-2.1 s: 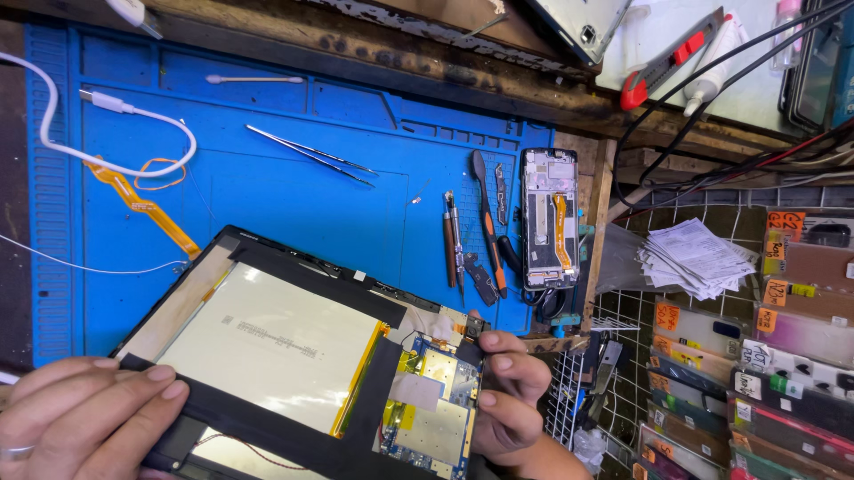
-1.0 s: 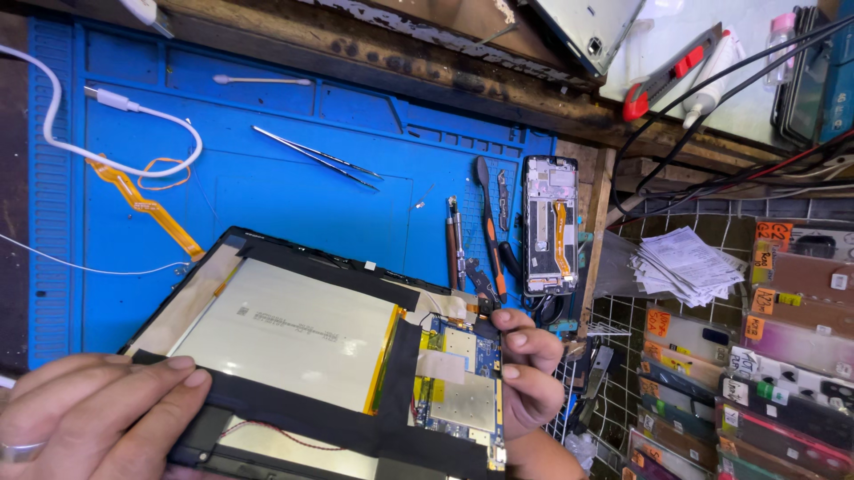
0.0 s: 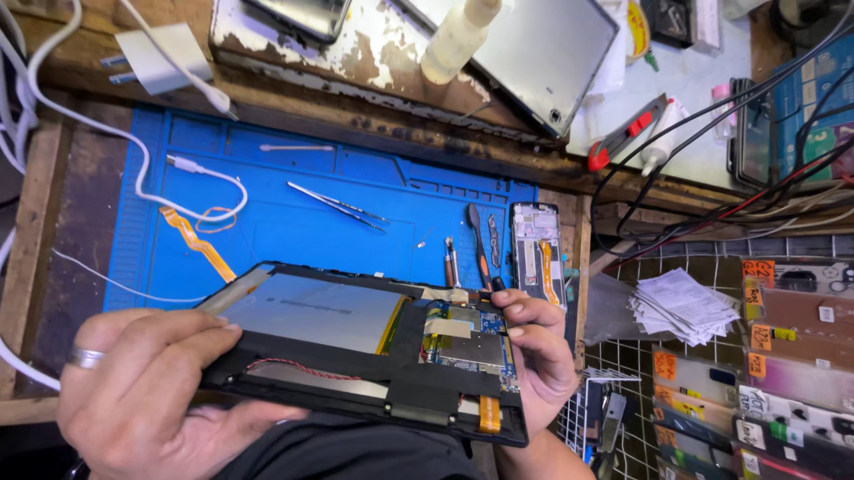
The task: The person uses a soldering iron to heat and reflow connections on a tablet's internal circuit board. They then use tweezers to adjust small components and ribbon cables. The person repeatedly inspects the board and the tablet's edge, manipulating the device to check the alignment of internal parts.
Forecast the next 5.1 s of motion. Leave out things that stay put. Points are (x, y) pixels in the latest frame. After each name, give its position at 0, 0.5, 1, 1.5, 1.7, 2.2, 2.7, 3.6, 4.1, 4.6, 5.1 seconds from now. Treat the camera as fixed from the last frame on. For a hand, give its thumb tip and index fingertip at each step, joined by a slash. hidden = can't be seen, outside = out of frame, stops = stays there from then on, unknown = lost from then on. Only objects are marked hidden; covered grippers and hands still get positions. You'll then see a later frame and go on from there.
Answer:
opened tablet with exposed battery: (363, 351) (376, 297) (382, 276) (379, 263) (378, 258) (373, 253) (369, 254) (362, 257) (362, 262) stops
left hand: (311, 387)/(223, 329) (307, 329)/(225, 301) (300, 304)/(222, 288) (291, 294)/(214, 284) (286, 290)/(214, 283) (282, 289)/(209, 282) (280, 289)/(208, 283) (271, 294)/(202, 286) (266, 299)/(200, 286) (263, 300)/(196, 284) (262, 302)/(194, 282)
right hand: (493, 341)/(509, 336) (500, 300)/(516, 285) (504, 274)/(516, 260) (504, 259)/(517, 241) (504, 253)/(516, 235) (501, 248)/(513, 229) (500, 247)/(511, 231) (497, 249)/(510, 233) (495, 251)/(508, 238) stops

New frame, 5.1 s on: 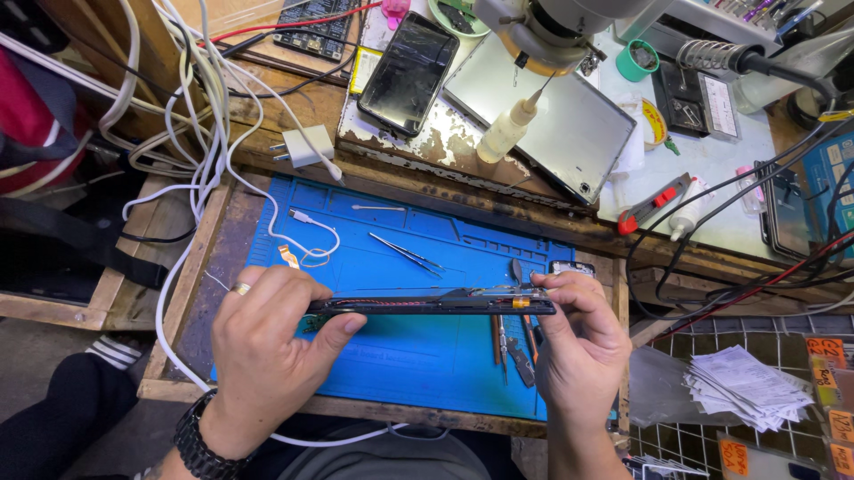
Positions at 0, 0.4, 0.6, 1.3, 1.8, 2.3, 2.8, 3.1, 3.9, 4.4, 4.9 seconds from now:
opened tablet with exposed battery: (431, 303) (430, 305) (427, 305) (420, 308) (418, 307) (416, 306) stops
left hand: (367, 318)/(322, 303) (365, 321)/(320, 303) (363, 323)/(319, 303) (352, 330)/(312, 307) (346, 330)/(307, 307) (344, 332)/(304, 306) stops
right hand: (538, 305)/(547, 296) (540, 307)/(548, 296) (539, 306)/(546, 295) (529, 306)/(541, 294) (530, 305)/(540, 294) (526, 304)/(538, 295) stops

